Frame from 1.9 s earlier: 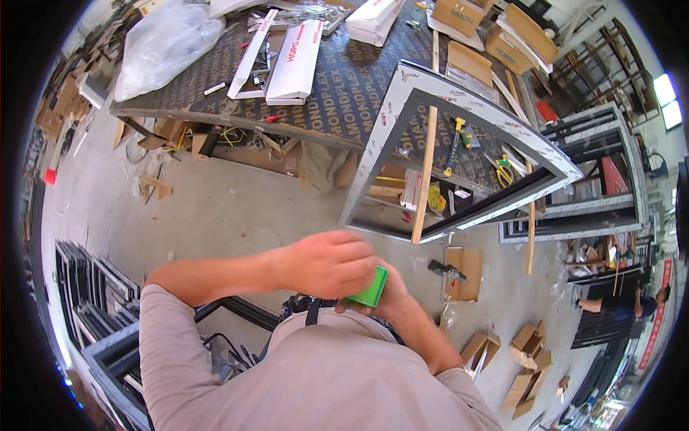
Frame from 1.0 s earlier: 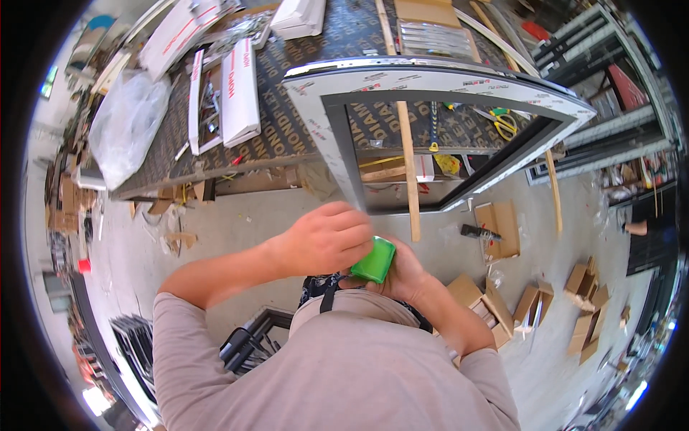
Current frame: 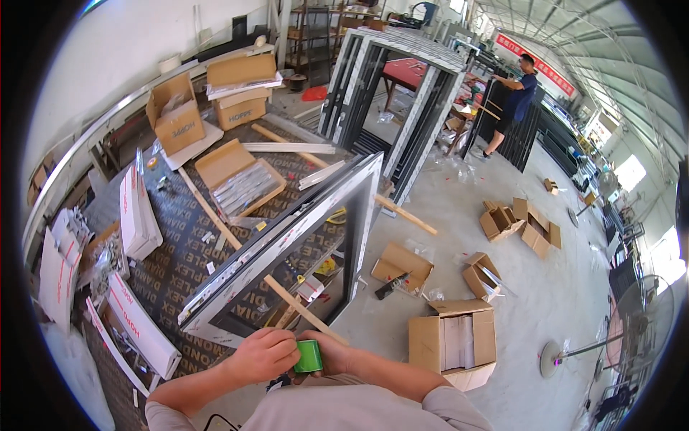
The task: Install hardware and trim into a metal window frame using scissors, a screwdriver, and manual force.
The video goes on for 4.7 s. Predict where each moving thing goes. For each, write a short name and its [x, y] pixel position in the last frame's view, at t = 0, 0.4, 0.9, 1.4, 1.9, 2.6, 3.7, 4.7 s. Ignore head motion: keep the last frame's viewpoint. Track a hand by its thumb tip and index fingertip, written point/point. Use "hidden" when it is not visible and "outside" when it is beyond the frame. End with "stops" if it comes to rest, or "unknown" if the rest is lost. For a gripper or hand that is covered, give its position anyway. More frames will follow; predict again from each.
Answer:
green roll of wrapping film: [308, 357] [318, 340] [323, 334] [317, 349] [339, 337] [302, 333] [253, 309] [255, 375]
left hand: [289, 361]/[296, 355] [293, 338]/[298, 331] [302, 340]/[301, 332] [297, 353]/[300, 352] [277, 363]/[275, 365] [225, 371]/[228, 367] [239, 314]/[244, 310] [260, 388]/[251, 367]
right hand: [298, 333]/[286, 355] [328, 340]/[303, 316] [328, 331]/[313, 318] [320, 355]/[308, 343] [341, 338]/[332, 335] [301, 333]/[300, 336] [250, 316]/[256, 313] [255, 311]/[251, 311]

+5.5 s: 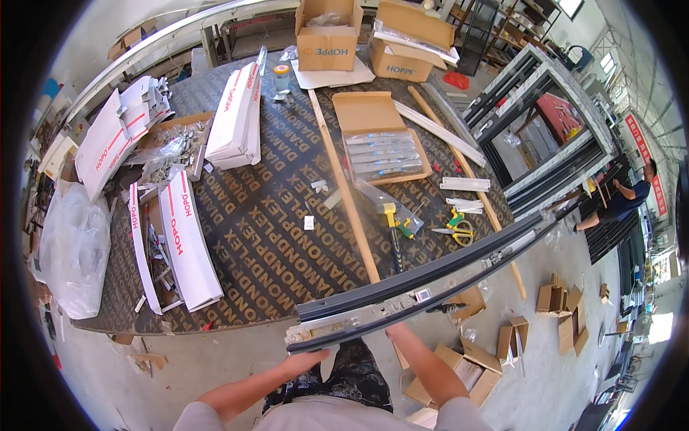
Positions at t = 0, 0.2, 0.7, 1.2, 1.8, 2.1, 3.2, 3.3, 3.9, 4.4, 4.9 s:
green roll of wrapping film: [312, 300] [315, 289] [281, 296] [265, 333] [362, 349] [383, 334] [353, 336] [341, 334] [334, 331] [352, 322] [368, 313]
left hand: [328, 352]/[326, 339] [280, 318]/[285, 320] [290, 300]/[288, 291] [267, 335]/[267, 320] [358, 346]/[366, 345] [363, 348]/[362, 349] [330, 268]/[324, 255] [324, 271]/[318, 257] [331, 278]/[325, 259] [382, 352]/[384, 344] [374, 339]/[369, 338]
right hand: [366, 303]/[362, 302] [310, 296]/[324, 281] [286, 301]/[293, 293] [340, 274]/[337, 270] [355, 360]/[355, 334] [368, 348]/[377, 328] [350, 342]/[349, 318] [339, 340]/[337, 315] [335, 339]/[325, 318] [337, 323]/[325, 317] [365, 322]/[365, 307]

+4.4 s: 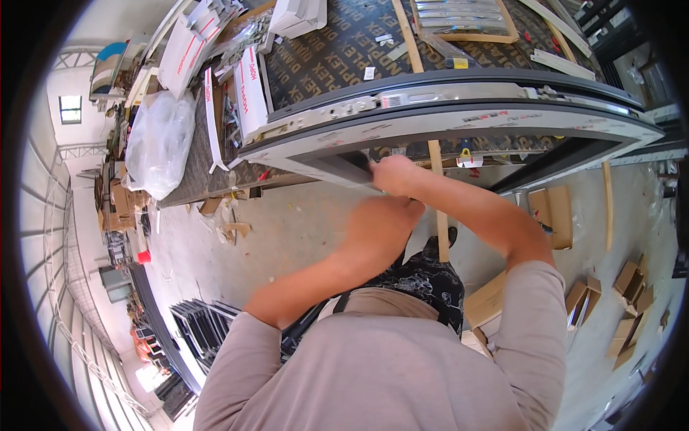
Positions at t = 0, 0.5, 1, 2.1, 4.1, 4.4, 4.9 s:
green roll of wrapping film: [395, 184] [417, 178] [470, 233] [470, 261] [572, 209] [597, 177] [533, 106]
left hand: [400, 219]/[408, 210] [409, 208]/[406, 205] [377, 172]/[373, 168] [459, 255]/[462, 246] [464, 153]/[464, 156] [521, 127]/[517, 123] [530, 143]/[525, 136]
right hand: [390, 188]/[379, 178] [410, 188]/[414, 171] [458, 226]/[466, 218] [492, 250]/[488, 236] [575, 211]/[574, 206] [600, 175]/[596, 178] [575, 106]/[570, 108]

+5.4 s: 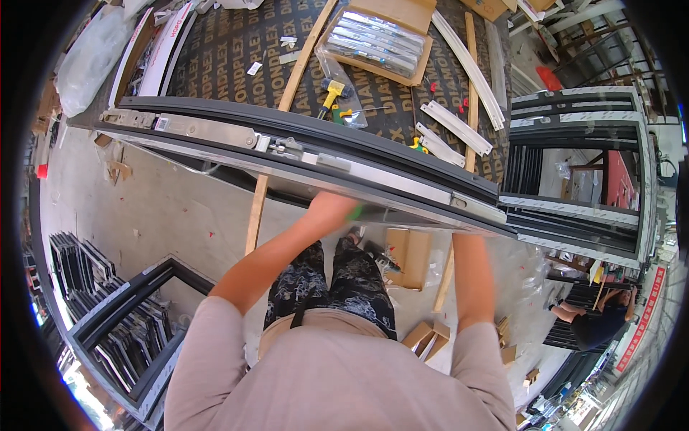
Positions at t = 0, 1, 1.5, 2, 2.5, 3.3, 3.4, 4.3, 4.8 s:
green roll of wrapping film: [354, 212] [365, 236] [370, 248] [396, 262] [406, 265] [446, 294] [436, 293] [426, 284] [428, 271]
left hand: [356, 210]/[359, 196] [378, 198]/[374, 186] [372, 264]/[376, 234] [379, 270]/[391, 244] [393, 245]/[391, 240] [381, 211]/[381, 212] [389, 206]/[386, 198] [375, 193]/[368, 192] [382, 195]/[378, 198]
right hand: [467, 172]/[464, 169] [449, 172]/[450, 169] [436, 230]/[442, 219] [380, 271]/[396, 246] [390, 263]/[412, 251] [458, 292]/[446, 268] [443, 287]/[433, 266] [422, 275]/[414, 251] [426, 262]/[421, 236]

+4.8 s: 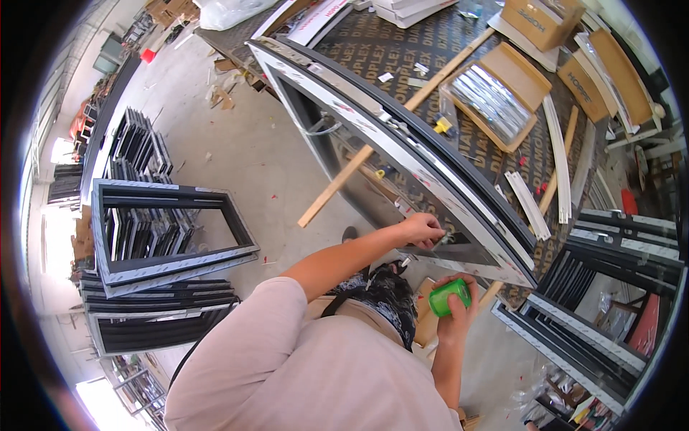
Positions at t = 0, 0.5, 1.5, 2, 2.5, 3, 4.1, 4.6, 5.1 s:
green roll of wrapping film: [449, 297] [362, 181] hidden hidden [370, 119] stops
metal window frame with hardware: [388, 167] [388, 167] [388, 167] [388, 167] [339, 129] [306, 199] [141, 156] [127, 82] [144, 49]
left hand: [442, 233]/[437, 235] [316, 143]/[316, 145] [324, 150]/[324, 151] [323, 151]/[326, 155] [276, 54]/[295, 57] [226, 98]/[250, 100] [126, 113]/[139, 120] [124, 82]/[135, 78] [140, 50]/[150, 49]
right hand: [450, 296]/[457, 277] [364, 188]/[382, 174] [332, 133]/[333, 129] [336, 149]/[338, 148] [409, 274]/[408, 271] [457, 287]/[447, 283] [290, 238]/[284, 245] [243, 126]/[243, 135] [226, 78]/[224, 84]

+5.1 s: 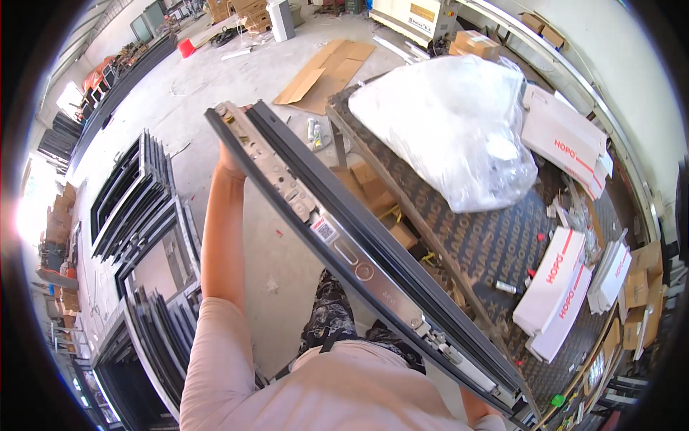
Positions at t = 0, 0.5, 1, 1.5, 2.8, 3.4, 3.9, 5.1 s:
metal window frame with hardware: [366, 264] [380, 195] [374, 195] [339, 156] stops
left hand: [236, 116]/[266, 127] [301, 68]/[315, 71] [304, 85]/[312, 85] [461, 365]/[436, 368] unknown
right hand: [445, 314]/[434, 317] [440, 247]/[429, 248] [431, 265]/[421, 262] [403, 355]/[399, 351] outside outside [263, 401]/[235, 390] unknown

